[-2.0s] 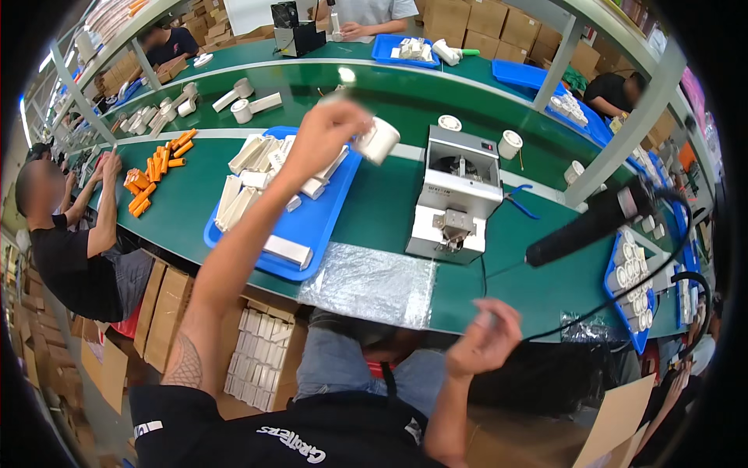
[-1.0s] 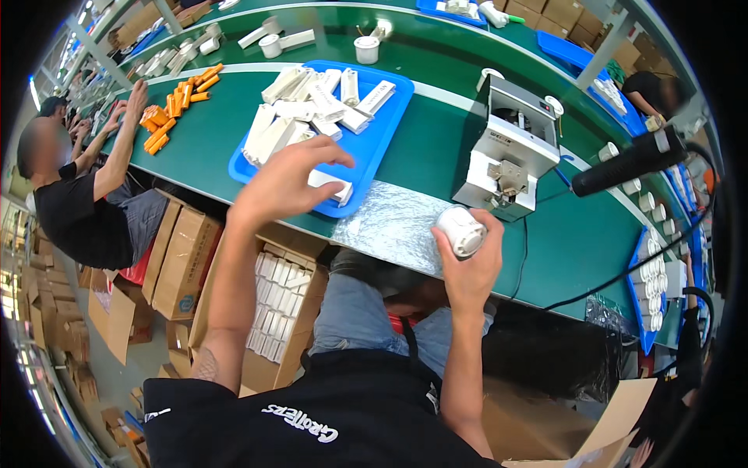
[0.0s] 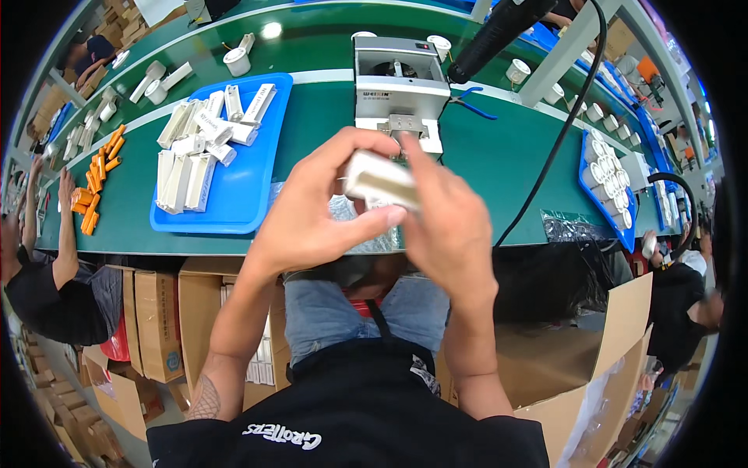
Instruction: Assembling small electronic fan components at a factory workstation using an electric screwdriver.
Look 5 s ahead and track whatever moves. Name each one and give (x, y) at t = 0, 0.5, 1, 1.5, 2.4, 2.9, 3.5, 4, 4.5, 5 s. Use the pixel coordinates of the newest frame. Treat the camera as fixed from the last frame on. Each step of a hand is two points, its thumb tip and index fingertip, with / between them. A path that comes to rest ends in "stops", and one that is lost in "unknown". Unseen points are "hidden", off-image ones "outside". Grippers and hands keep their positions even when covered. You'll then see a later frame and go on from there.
white fan handle casing: (383, 184) (467, 182) (462, 187) (440, 191) (413, 191) (409, 196) (407, 195) (408, 197) (405, 190) (408, 189)
left hand: (397, 216)/(395, 158) (394, 220)/(395, 210) (390, 215)/(391, 207) (399, 226)/(398, 198) (388, 232)/(388, 178) (391, 236)/(393, 182) (390, 234)/(392, 179) (389, 234)/(393, 181) (392, 232)/(392, 179) (396, 232)/(391, 186)
right hand: (404, 205)/(407, 146) (473, 174)/(458, 159) (461, 181)/(477, 168) (439, 185)/(457, 169) (409, 194)/(422, 175) (403, 201)/(415, 175) (401, 201)/(409, 174) (402, 202)/(411, 175) (403, 197)/(407, 170) (405, 194)/(405, 172)

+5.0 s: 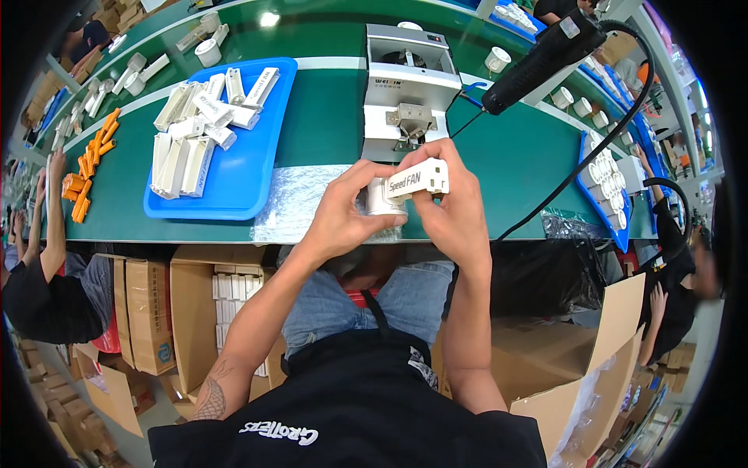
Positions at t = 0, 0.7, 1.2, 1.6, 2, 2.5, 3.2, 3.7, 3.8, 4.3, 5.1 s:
white round fan head: (383, 199) (382, 203) (380, 210) (365, 186) (365, 186) (365, 186) (365, 186) (368, 186) (363, 185) (377, 188) (378, 189)
white fan handle casing: (417, 179) (416, 179) (410, 192) (362, 157) (373, 160) (377, 158) (383, 152) (387, 151) (380, 151) (381, 153) (387, 154)
black electric screwdriver: (541, 63) (541, 63) (541, 63) (559, 100) (596, 75) (500, 27) (525, 57) (536, 63) (556, 70) (488, 30) (535, 66)
left hand: (402, 222)/(399, 176) (400, 218)/(395, 177) (397, 227)/(392, 186) (378, 211)/(370, 167) (374, 209)/(364, 159) (372, 209)/(364, 161) (376, 206)/(366, 155) (378, 206)/(369, 156) (376, 203)/(364, 155) (384, 212)/(377, 160) (385, 209)/(376, 165)
right hand: (414, 184)/(416, 163) (414, 191)/(418, 197) (502, 158)/(505, 154) (564, 104)/(522, 57) (626, 69)/(576, 16) outside (544, 51)/outside (511, 49)/outside (572, 56)/(546, 7) outside (542, 50)/(501, 29)

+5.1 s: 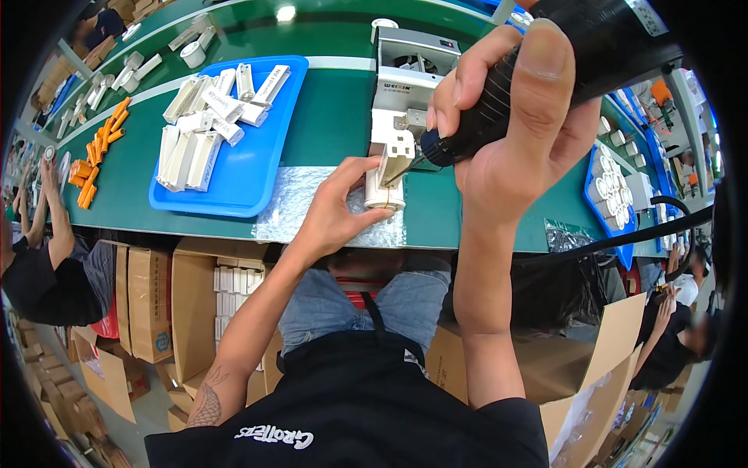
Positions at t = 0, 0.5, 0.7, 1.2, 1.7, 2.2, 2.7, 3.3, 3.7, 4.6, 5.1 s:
white round fan head: (383, 193) (383, 193) (382, 193) (385, 189) (384, 188) (383, 190) (385, 190) (359, 176) (313, 18) (320, 37) (320, 37)
white fan handle casing: (395, 158) (395, 158) (394, 160) (396, 155) (393, 156) (397, 153) (401, 155) (352, 123) outside (324, 19) (324, 19)
black electric screwdriver: (549, 80) (537, 72) (523, 72) (608, 99) (521, 43) (558, 81) (548, 67) (617, 177) (595, 92) stops
white round fan head: (383, 27) (383, 27) (383, 27) (383, 27) (383, 27) (383, 27) (383, 27) (383, 27) (383, 27) (389, 100) (390, 134)
left hand: (389, 214)/(383, 169) (390, 213)/(385, 168) (389, 214)/(384, 169) (392, 213)/(383, 161) (389, 212)/(381, 160) (390, 210)/(383, 158) (393, 212)/(385, 160) (370, 194)/(352, 137) (322, 27)/(311, 27) (310, 21)/(322, 10) (269, 82)/(285, 61)
right hand: (558, 66)/(515, 40) (523, 14)/(509, 6) (488, 18)/(489, 9) (650, 88)/(610, 14) outside (567, 39)/(528, 19) (519, 62)/(510, 13) (613, 168)/(611, 127) (488, 185)/(479, 183) (466, 183)/(469, 178) (382, 172)/(402, 168)

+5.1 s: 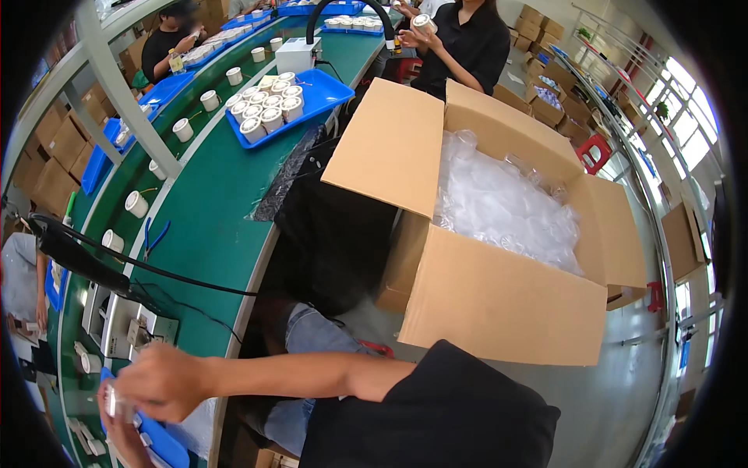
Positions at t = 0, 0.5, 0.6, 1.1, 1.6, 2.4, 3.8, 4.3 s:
white round fan head: (115, 400) (176, 391) stops
crumpled clear plastic wrap: hidden hidden hidden hidden (468, 147) (508, 146) (489, 119) (484, 145)
left hand: (113, 401)/(104, 381) (184, 388)/(170, 374) (187, 384)/(172, 369) (188, 390)/(172, 375) stops
right hand: (142, 397)/(138, 389) (302, 129)/(340, 128) (435, 143)/(447, 150) (453, 181)/(446, 179) (465, 136)/(465, 130) (487, 113)/(487, 111) (503, 99)/(502, 95) (468, 121)/(466, 116)

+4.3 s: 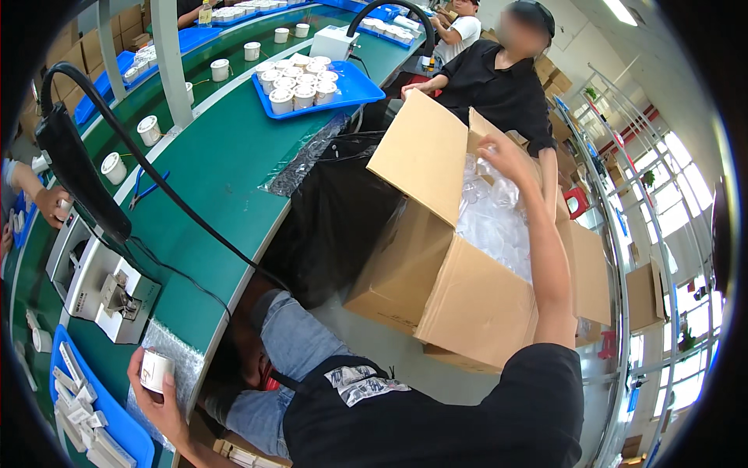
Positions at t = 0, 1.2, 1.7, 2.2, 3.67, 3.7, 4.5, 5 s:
crumpled clear plastic wrap: (491, 173) (520, 173) (534, 198) (547, 272) (534, 279) stops
right hand: (482, 148)/(481, 143) (528, 143)/(527, 149) (531, 158)/(538, 158) (549, 255)/(554, 252) (512, 258)/(517, 260) (510, 263)/(516, 264) (514, 269)/(514, 271) (515, 272)/(519, 269)

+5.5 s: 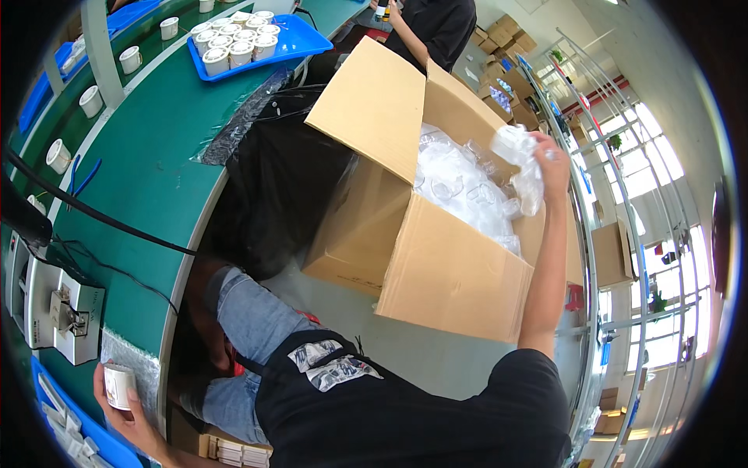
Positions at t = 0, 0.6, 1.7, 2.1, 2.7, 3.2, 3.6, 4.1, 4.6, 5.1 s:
crumpled clear plastic wrap: (519, 164) (511, 169) outside (273, 51) hidden hidden hidden hidden hidden hidden
left hand: (126, 387)/(100, 367) (127, 387)/(101, 367) (138, 384)/(107, 366) (136, 380)/(107, 364) (137, 375)/(108, 356) (124, 376)/(90, 369) (123, 377)/(91, 370) (124, 380)/(91, 373) (85, 434)/(70, 433) (136, 392)/(118, 387)
right hand: (532, 149)/(532, 152) (508, 125)/(508, 128) outside (290, 46)/(291, 43) (311, 97)/(315, 95) (163, 219)/(148, 203) (30, 207)/(28, 169) (67, 195)/(64, 156) (102, 304)/(98, 305) (98, 364)/(79, 330)

